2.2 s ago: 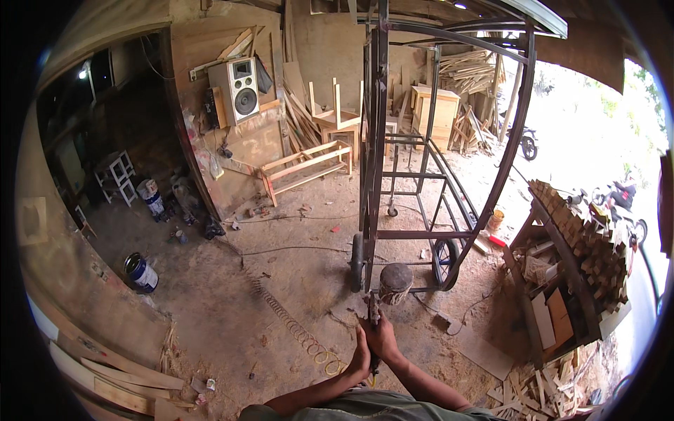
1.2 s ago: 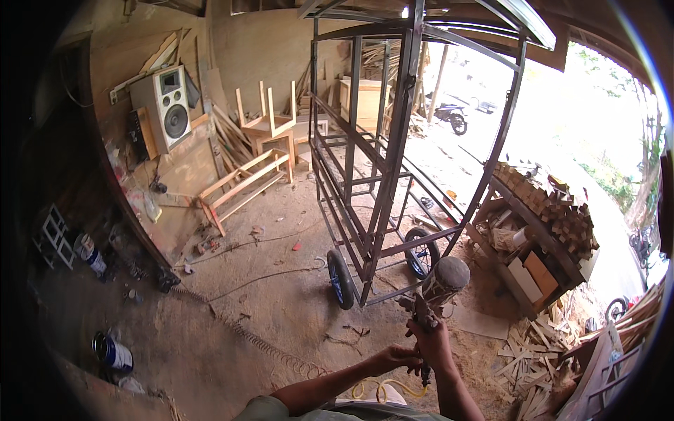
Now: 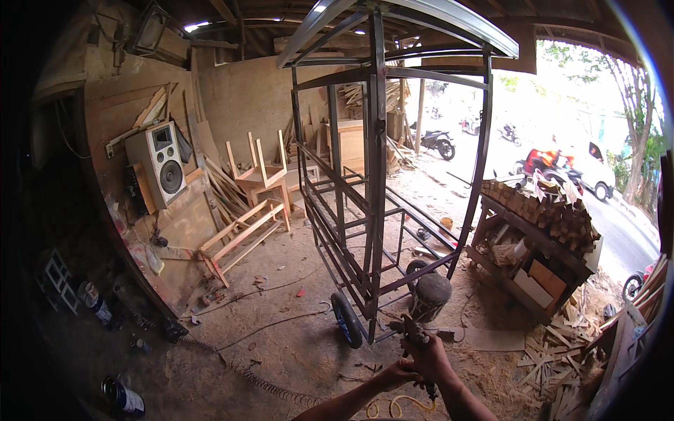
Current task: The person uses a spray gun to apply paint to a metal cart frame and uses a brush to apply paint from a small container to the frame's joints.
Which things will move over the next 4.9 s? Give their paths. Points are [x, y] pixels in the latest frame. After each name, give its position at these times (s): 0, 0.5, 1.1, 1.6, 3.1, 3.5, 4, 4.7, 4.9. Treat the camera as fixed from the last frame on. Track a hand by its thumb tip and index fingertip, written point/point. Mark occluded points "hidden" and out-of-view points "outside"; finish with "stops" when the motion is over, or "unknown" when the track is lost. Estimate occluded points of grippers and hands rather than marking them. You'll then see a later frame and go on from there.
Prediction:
metal spray gun with paint cup: [420, 319] [423, 319] [416, 326] [418, 324] [468, 270] [500, 205] [497, 191] [495, 188] [491, 179]
left hand: [418, 378]/[426, 375] [408, 387]/[410, 383] [430, 323]/[437, 277] [430, 313]/[454, 282] [429, 231]/[424, 153] [462, 322]/[472, 304] [469, 306]/[470, 305] [467, 302]/[471, 296] [465, 298]/[472, 282]
right hand: [404, 344]/[407, 342] [408, 345]/[411, 340] [403, 350]/[406, 342] [404, 352]/[406, 337] [447, 310]/[450, 307] [485, 254]/[485, 252] [485, 242]/[484, 232] [484, 233]/[481, 223] [480, 225]/[478, 214]

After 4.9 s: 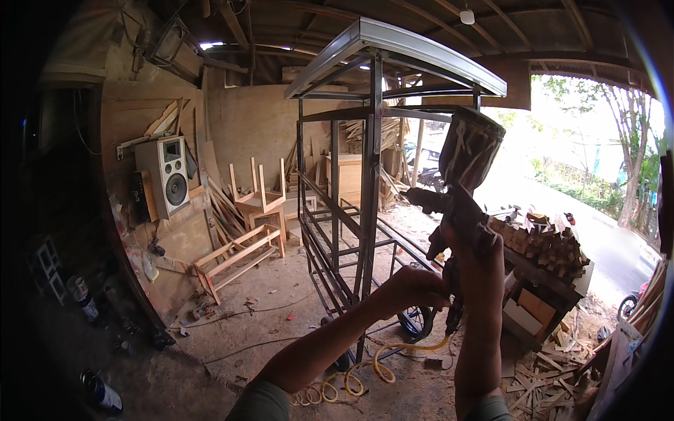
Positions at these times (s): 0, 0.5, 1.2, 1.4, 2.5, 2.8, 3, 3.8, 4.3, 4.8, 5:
metal spray gun with paint cup: [459, 200] [482, 30] [484, 31] [468, 30] [551, 78] [556, 93] [564, 98] [520, 66] [480, 58] [516, 69] [529, 79]
yellow coiled air hose: [329, 392] [326, 322] [335, 348] [333, 348] [423, 333] [442, 323] [449, 318] [411, 346] [393, 360] [406, 354] [415, 346]
left hand: [440, 301]/[448, 289] [318, 309]/[317, 310] [324, 353]/[330, 351] [322, 354]/[329, 354] [426, 345]/[423, 346] [450, 340]/[446, 341] [457, 333]/[453, 335] [422, 364]/[418, 362] [405, 379]/[402, 374] [412, 367]/[409, 363] [419, 359]/[417, 357]
right hand: [447, 234]/[445, 226] [465, 43]/[466, 53] [470, 36]/[470, 46] [459, 29]/[456, 33] [544, 74]/[541, 75] [551, 87]/[550, 95] [556, 91]/[555, 98] [518, 67]/[513, 67] [480, 40]/[474, 40] [513, 72]/[508, 71] [527, 82]/[522, 81]

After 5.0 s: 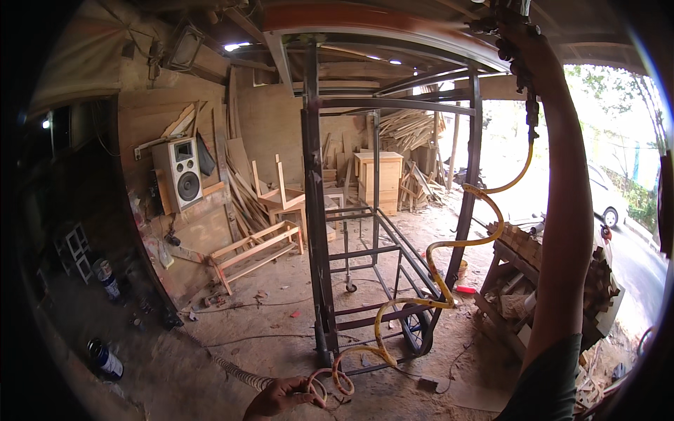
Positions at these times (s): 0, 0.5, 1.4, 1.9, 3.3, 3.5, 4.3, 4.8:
metal spray gun with paint cup: [508, 23] [559, 57] [542, 69] [467, 35] [458, 49] [490, 58] [541, 88] [542, 97]
yellow coiled air hose: [339, 379] [375, 365] [363, 369] [318, 381] [321, 373] [337, 369] [379, 353] [384, 349]
left hand: [310, 398]/[317, 394] [345, 388]/[348, 385] [336, 392]/[341, 390] [294, 402]/[299, 402] [298, 398]/[302, 399] [312, 396]/[317, 396] [355, 386]/[358, 384] [358, 385]/[358, 385]
right hand: [503, 27]/[500, 30] [549, 54]/[549, 61] [534, 70]/[531, 76] [463, 41]/[461, 49] [439, 56]/[442, 71] [474, 63]/[474, 77] [543, 98]/[540, 103] [533, 99]/[529, 103]

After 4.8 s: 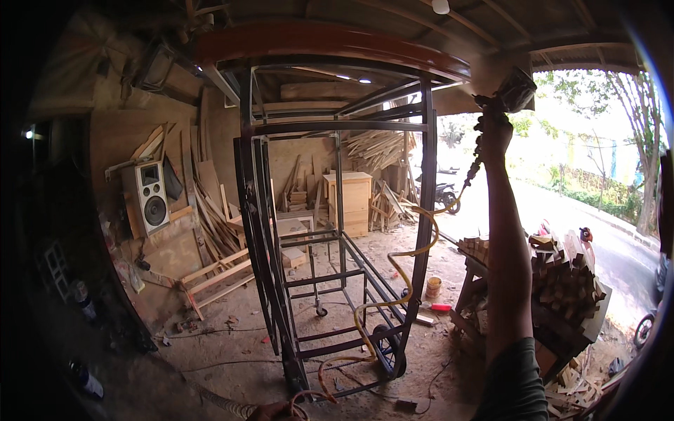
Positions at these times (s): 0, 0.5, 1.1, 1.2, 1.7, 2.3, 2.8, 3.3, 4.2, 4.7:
metal spray gun with paint cup: [499, 103] [423, 82] [281, 73] [266, 77] [319, 74] [443, 83] [485, 90] [474, 96] [463, 86] [439, 71]
yellow coiled air hose: [324, 385] [280, 400] [234, 411] [229, 411] [241, 406] [287, 390] [317, 382] [326, 385] [309, 379] [290, 378]
left hand: [297, 420]/[300, 419] outside outside outside outside [265, 419]/[270, 418] [289, 412]/[294, 411] [301, 413]/[306, 413] [281, 407]/[284, 410] [262, 402]/[266, 407]
right hand: [488, 106]/[484, 112] [406, 92]/[403, 103] [257, 87]/[265, 90] [243, 91]/[250, 95] [298, 84]/[301, 93] [423, 90]/[426, 92] [475, 94]/[472, 98] [462, 103]/[461, 112] [446, 95]/[447, 105] [422, 76]/[427, 86]

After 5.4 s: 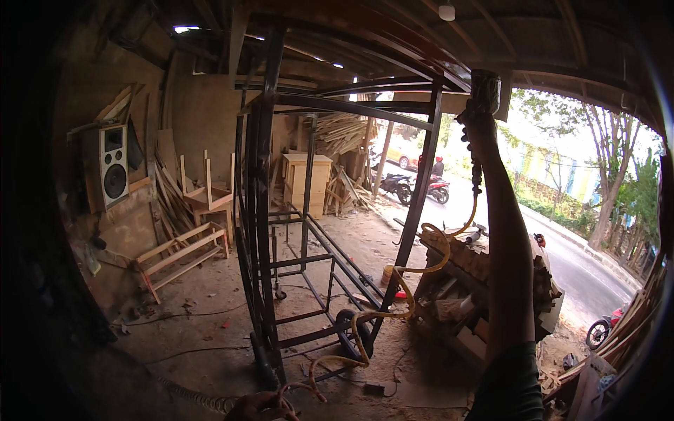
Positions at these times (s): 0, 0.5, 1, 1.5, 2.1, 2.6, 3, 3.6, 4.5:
metal spray gun with paint cup: [479, 107] [442, 94] [383, 61] [427, 98] [490, 129] [466, 132] [390, 110] [396, 60] [344, 168]
yellow coiled air hose: [314, 385] [314, 400] [306, 419] [317, 417] [340, 405] [333, 407] [310, 418] outside outside
left hand: [287, 414]/[288, 416] outside outside outside outside outside outside outside outside
right hand: [468, 107]/[462, 121] [432, 98]/[435, 105] [373, 74]/[370, 73] [415, 111]/[417, 116] [478, 132]/[479, 141] [457, 139]/[455, 150] [385, 126]/[383, 127] [382, 24]/[373, 25] [336, 197]/[336, 204]

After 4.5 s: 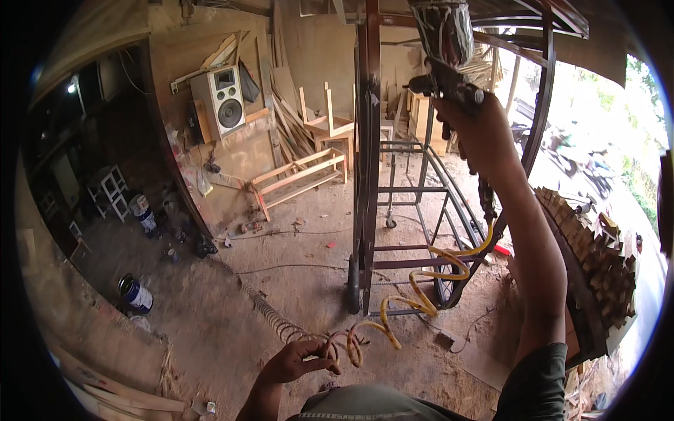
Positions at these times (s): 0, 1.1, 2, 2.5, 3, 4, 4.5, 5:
metal spray gun with paint cup: [448, 76] [462, 89] [407, 202] [450, 123] [441, 131] [414, 226] [399, 241] [380, 245]
yellow coiled air hose: [345, 345] [337, 339] [319, 342] [324, 335] [330, 336] [335, 342] [326, 342] [294, 312]
left hand: [330, 365]/[331, 363] [322, 355]/[322, 356] [306, 353]/[308, 354] [310, 349]/[310, 349] [318, 350]/[318, 350] [326, 355]/[326, 357] [313, 352]/[314, 355] [281, 315]/[284, 319]
right hand: [440, 102]/[442, 112] [446, 36]/[445, 42] [398, 230]/[405, 214] [432, 142]/[435, 136] [427, 153]/[430, 151] [404, 249]/[412, 230] [391, 264]/[399, 249] [363, 264]/[376, 249]

